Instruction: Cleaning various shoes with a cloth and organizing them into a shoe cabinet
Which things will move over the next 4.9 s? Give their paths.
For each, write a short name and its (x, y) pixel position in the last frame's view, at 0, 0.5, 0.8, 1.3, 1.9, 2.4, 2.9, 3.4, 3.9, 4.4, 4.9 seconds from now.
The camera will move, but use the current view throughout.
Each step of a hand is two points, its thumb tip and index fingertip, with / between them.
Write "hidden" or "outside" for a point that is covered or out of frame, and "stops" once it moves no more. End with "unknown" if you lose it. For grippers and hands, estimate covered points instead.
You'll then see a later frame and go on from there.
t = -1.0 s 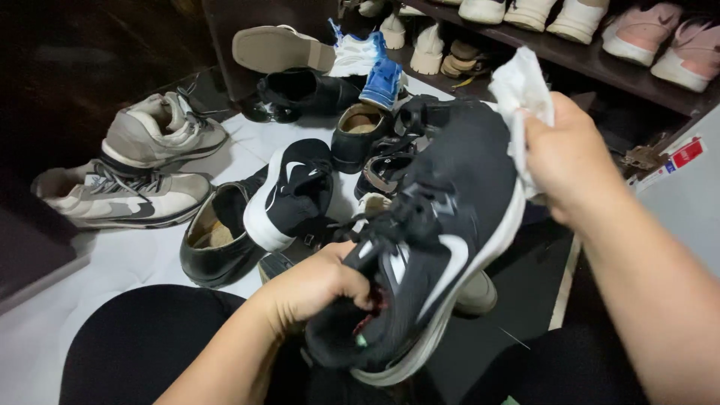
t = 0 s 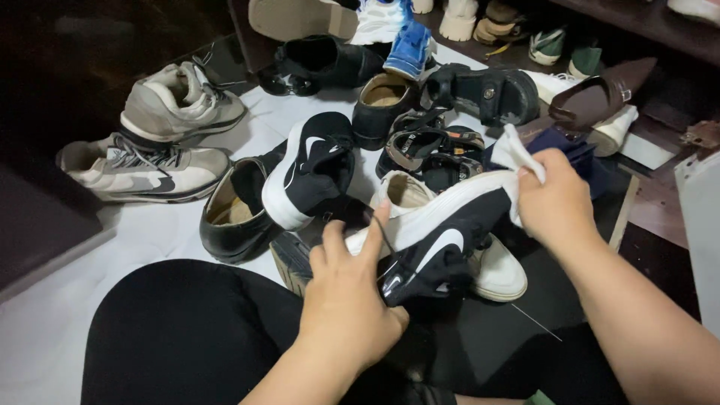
black sneaker with white swoosh and sole: (433, 239) (452, 223) (423, 241) (453, 225) (429, 240) (454, 227) (426, 241) (435, 242) (438, 239) (463, 187) (391, 169)
white cleaning cloth: (515, 163) (368, 230) (395, 205) (339, 211) (486, 167) (348, 204) (458, 182) (508, 165) (540, 200) (493, 237) (417, 297)
left hand: (397, 314)/(380, 190) (393, 276)/(361, 179) (392, 273)/(355, 166) (397, 253)/(356, 170) (403, 284)/(365, 172) (395, 274)/(359, 181) (407, 288)/(383, 174) (409, 291)/(403, 205) (410, 290)/(403, 202) (404, 237)/(399, 208) (371, 200)/(364, 192)
right hand: (521, 168)/(529, 162) (377, 231)/(363, 212) (421, 214)/(404, 190) (376, 233)/(358, 206) (498, 182)/(490, 172) (384, 236)/(367, 213) (484, 193)/(469, 173) (517, 182)/(510, 176) (541, 202)/(525, 194) (477, 237)/(467, 211) (384, 241)/(391, 200)

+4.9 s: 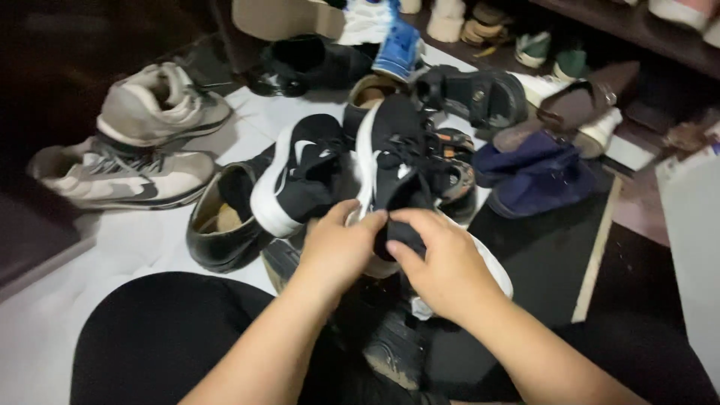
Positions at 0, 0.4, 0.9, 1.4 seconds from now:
black sneaker with white swoosh and sole: (394, 174) (394, 172) (401, 162) (415, 168)
black sneaker with white swoosh and sole: (299, 172) (305, 158) (330, 149) (349, 180)
left hand: (373, 206)/(364, 198) (331, 211)/(334, 189) (354, 189)/(344, 185) (366, 199)/(325, 180)
right hand: (387, 249)/(394, 207) (383, 255)/(386, 231) (376, 242)/(372, 167) (387, 242)/(375, 222)

